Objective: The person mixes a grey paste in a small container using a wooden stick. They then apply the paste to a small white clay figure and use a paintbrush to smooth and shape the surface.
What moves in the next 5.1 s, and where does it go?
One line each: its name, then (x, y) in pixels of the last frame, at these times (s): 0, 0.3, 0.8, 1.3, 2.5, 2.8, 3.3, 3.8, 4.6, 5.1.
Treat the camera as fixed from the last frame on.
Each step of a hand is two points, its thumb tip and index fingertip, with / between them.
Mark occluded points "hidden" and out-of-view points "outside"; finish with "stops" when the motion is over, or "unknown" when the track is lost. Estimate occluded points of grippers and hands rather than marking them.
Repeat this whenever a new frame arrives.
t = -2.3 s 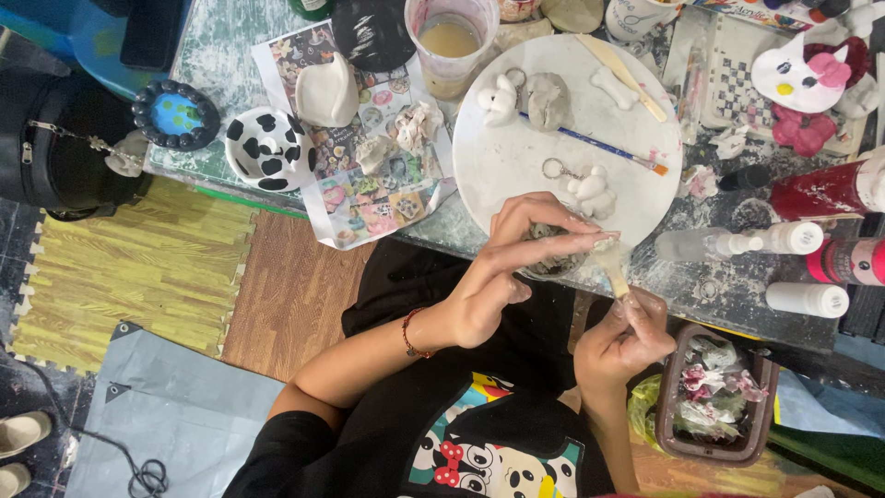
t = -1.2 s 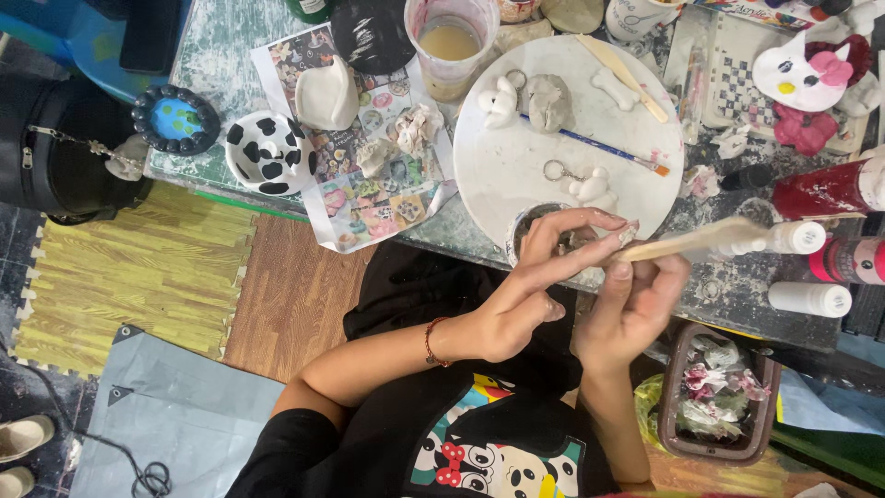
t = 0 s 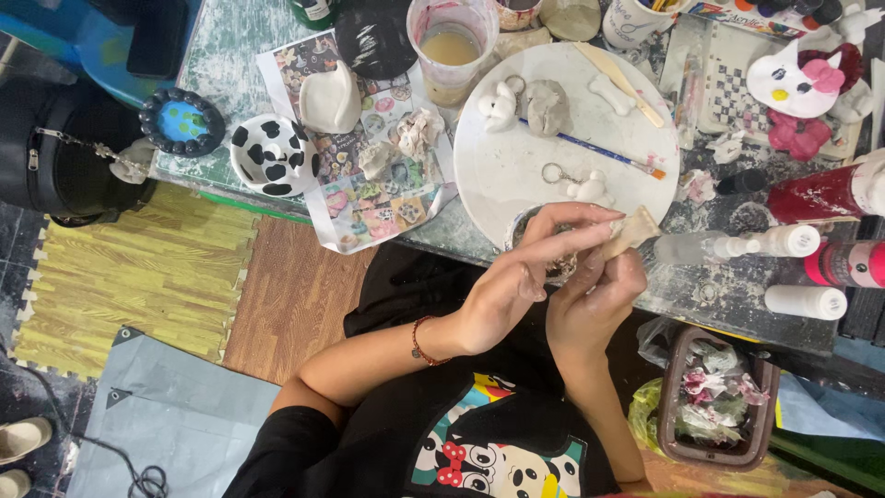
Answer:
wooden mixing stick: (629, 232) (625, 233) (616, 240) (612, 240) (629, 230) (625, 232) (623, 239) (623, 246) (647, 265) (638, 279)
left hand: (540, 284)/(608, 236) (539, 273)/(605, 233) (537, 272)/(604, 235) (521, 263)/(592, 221) (541, 277)/(610, 243) (539, 273)/(608, 239) (535, 264)/(609, 242) (531, 265)/(607, 239) (552, 272)/(628, 277) (544, 286)/(623, 257)
right hand: (592, 252)/(619, 247) (586, 256)/(613, 252) (583, 260)/(611, 259) (600, 280)/(622, 279) (612, 258)/(633, 261) (608, 258)/(630, 264) (606, 263)/(630, 265) (607, 266)/(626, 259) (649, 274)/(649, 259) (641, 264)/(640, 255)

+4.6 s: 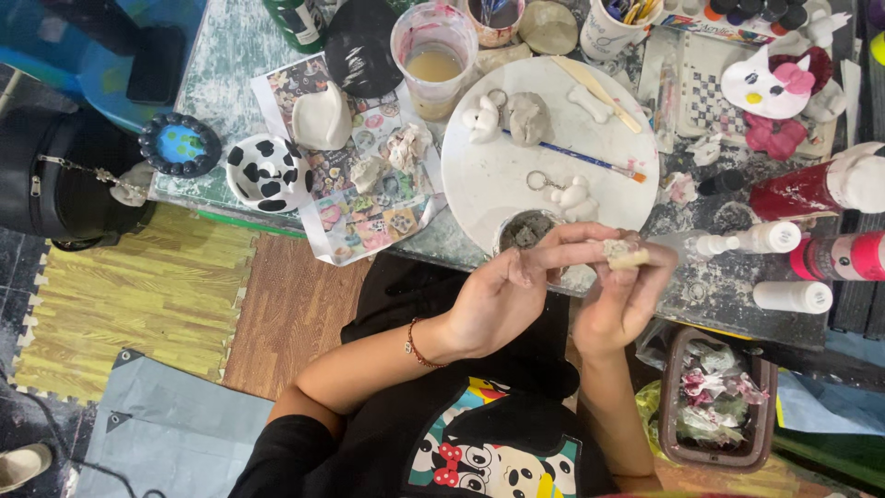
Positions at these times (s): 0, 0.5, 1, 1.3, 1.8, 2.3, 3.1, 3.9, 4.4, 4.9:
wooden mixing stick: (628, 259) (620, 273) (617, 275) (619, 279) (614, 287) (635, 283) (623, 280) (714, 277) (686, 257) (622, 311)
left hand: (532, 268)/(606, 269) (524, 281)/(599, 250) (527, 282)/(599, 276) (527, 292)/(599, 283) (525, 293)/(601, 295) (493, 259)/(567, 269) (516, 281)/(604, 284) (532, 266)/(598, 270) (527, 266)/(597, 271) (494, 265)/(558, 249)
right hand: (630, 267)/(630, 253) (622, 257)/(622, 250) (618, 249)/(624, 249) (626, 251)/(629, 250) (624, 261)/(639, 261) (641, 281)/(652, 271) (620, 260)/(647, 269) (671, 246)/(638, 284) (671, 282)/(637, 278) (629, 327)/(649, 320)

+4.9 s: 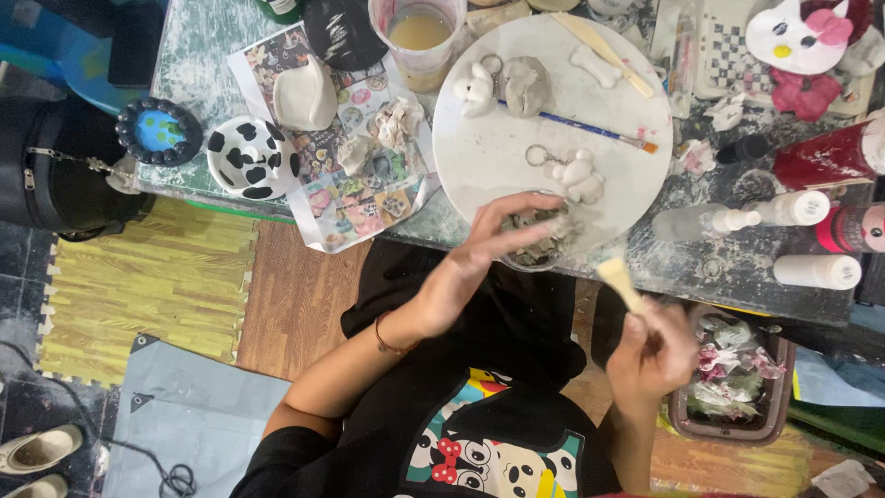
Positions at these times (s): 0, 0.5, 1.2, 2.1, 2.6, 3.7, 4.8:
wooden mixing stick: (629, 293) (578, 264) (582, 264) (579, 253) (575, 244) (581, 246) (584, 235)
left hand: (485, 255)/(555, 234) (468, 244)/(555, 215) (471, 241)/(563, 217) (458, 251)/(546, 215) (471, 260)/(540, 208) (517, 279)/(548, 208) (520, 258)/(559, 208)
right hand: (636, 309)/(658, 303) (594, 286)/(611, 278) (591, 287)/(611, 281) (589, 274)/(605, 266) (585, 268)/(601, 259) (591, 273)/(606, 259) (590, 271)/(600, 249)

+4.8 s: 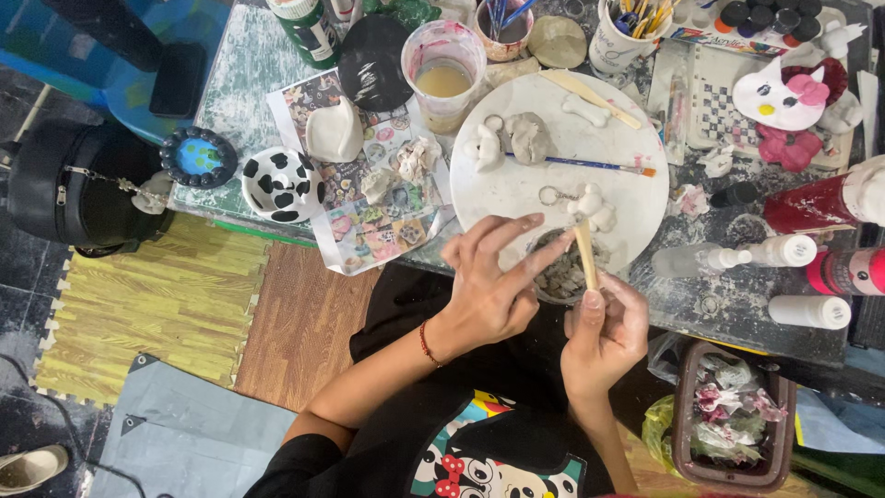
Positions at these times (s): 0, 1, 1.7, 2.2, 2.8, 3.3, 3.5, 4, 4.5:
wooden mixing stick: (588, 263) (692, 330) (687, 310) (670, 356) (589, 333) (685, 355) (654, 339) (619, 308) (633, 324)
small container of grey paste: (560, 270) (571, 271) (565, 272) (566, 269) (566, 269) (567, 267) (568, 265) (551, 246) (542, 239)
left hand: (529, 281)/(566, 235) (583, 327)/(557, 211) (569, 319)/(543, 208) (542, 322)/(548, 225) (543, 337)/(568, 241) (575, 320)/(549, 207) (568, 312)/(548, 213) (552, 293)/(537, 206) (545, 291)/(523, 199)
right hand: (593, 296)/(603, 277) (712, 346)/(705, 333) (715, 297)/(713, 304) (687, 364)/(703, 354) (585, 343)/(595, 338) (694, 357)/(693, 341) (649, 332)/(651, 323) (613, 304)/(614, 287) (611, 319)/(618, 303)

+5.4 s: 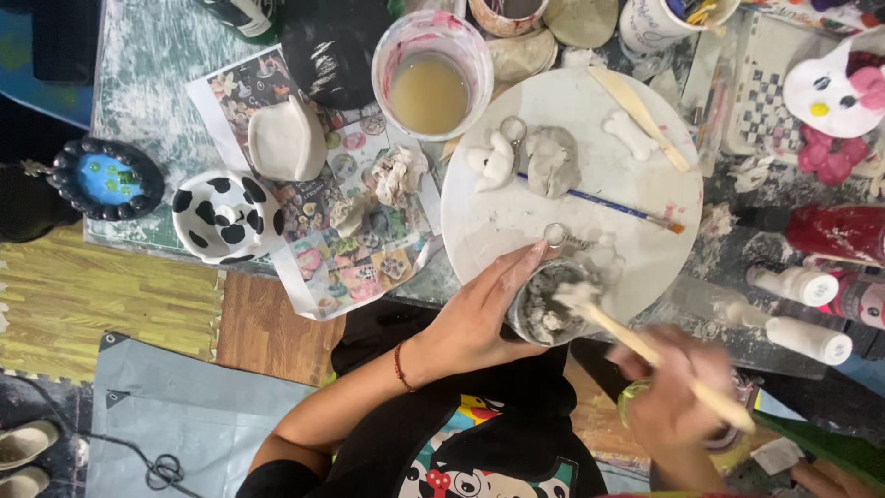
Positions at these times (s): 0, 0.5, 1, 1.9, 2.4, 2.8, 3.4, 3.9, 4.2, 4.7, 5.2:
wooden mixing stick: (657, 360) (565, 344) (597, 352) (584, 331) (449, 321) (212, 245) (114, 184) (170, 171) (323, 242) (391, 254) (415, 267)
small container of grey paste: (553, 302) (547, 298) (544, 296) (538, 303) (406, 302) (161, 260) (71, 202) (119, 180) (265, 234) (378, 263) (377, 256)
small off-white clay lump: (350, 213) (350, 213) (350, 213) (350, 213) (350, 213) (347, 228) (259, 163) (184, 108) (203, 99) stops
left hand: (549, 347)/(543, 242) (538, 350)/(532, 244) (537, 347)/(526, 241) (535, 349)/(521, 249) (444, 337)/(350, 266) (244, 261)/(33, 253) (155, 200)/outside (199, 192)/outside (335, 266)/(184, 202) (410, 295)/(333, 223) (404, 294)/(343, 221)
right hand: (670, 350)/(654, 339) (560, 380)/(562, 345) (585, 370)/(591, 360) (565, 327)/(570, 317) (476, 372)/(469, 342) (387, 249)/(344, 219) (327, 157)/(312, 147) (219, 130)/(154, 92) (353, 290)/(306, 234) (461, 292)/(410, 255) (487, 303)/(432, 270)

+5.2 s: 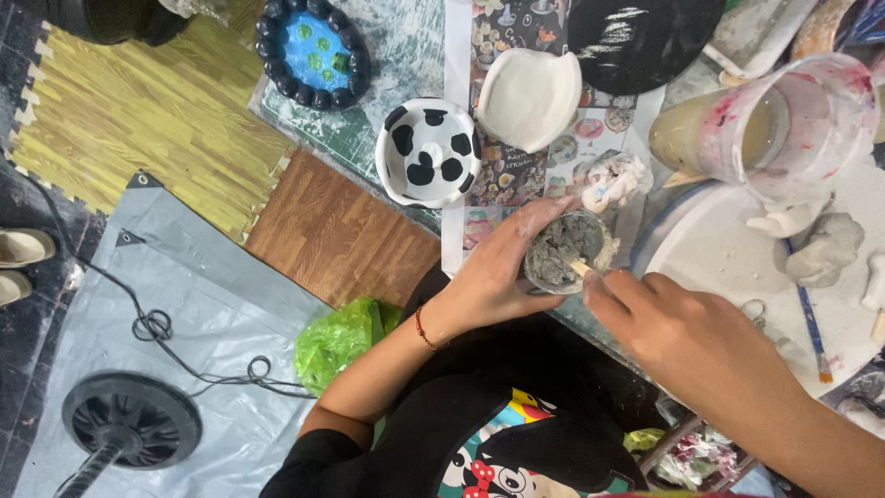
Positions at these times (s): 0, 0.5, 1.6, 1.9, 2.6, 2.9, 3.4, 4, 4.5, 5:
wooden mixing stick: (582, 271) (582, 283) (627, 300) (586, 276) (598, 289) stops
white clay bear figure with key ring: (773, 353) (773, 353) (773, 353) (773, 353) (740, 353) (710, 357) (745, 392) (750, 382) (538, 324) (496, 295)
blue paintbrush: (808, 310) (808, 310) (808, 310) (808, 310) (808, 310) (808, 310) (803, 333) (807, 371) (883, 461) (664, 356)
left hand: (563, 296)/(561, 205) (557, 298)/(560, 197) (557, 303)/(560, 205) (563, 294)/(551, 199) (571, 343)/(575, 374) (649, 369)/(699, 374) (732, 416)/(806, 380) (743, 420)/(800, 362) (525, 315)/(550, 280) (508, 278)/(506, 281)
right hand: (658, 343)/(607, 284) (663, 350)/(622, 297) (626, 329)/(641, 309) (563, 309)/(586, 300) (710, 367)/(784, 365) (696, 378)/(751, 368) (776, 373)/(819, 362) (809, 427)/(827, 428) (857, 440)/(877, 430) (603, 309)/(613, 301)

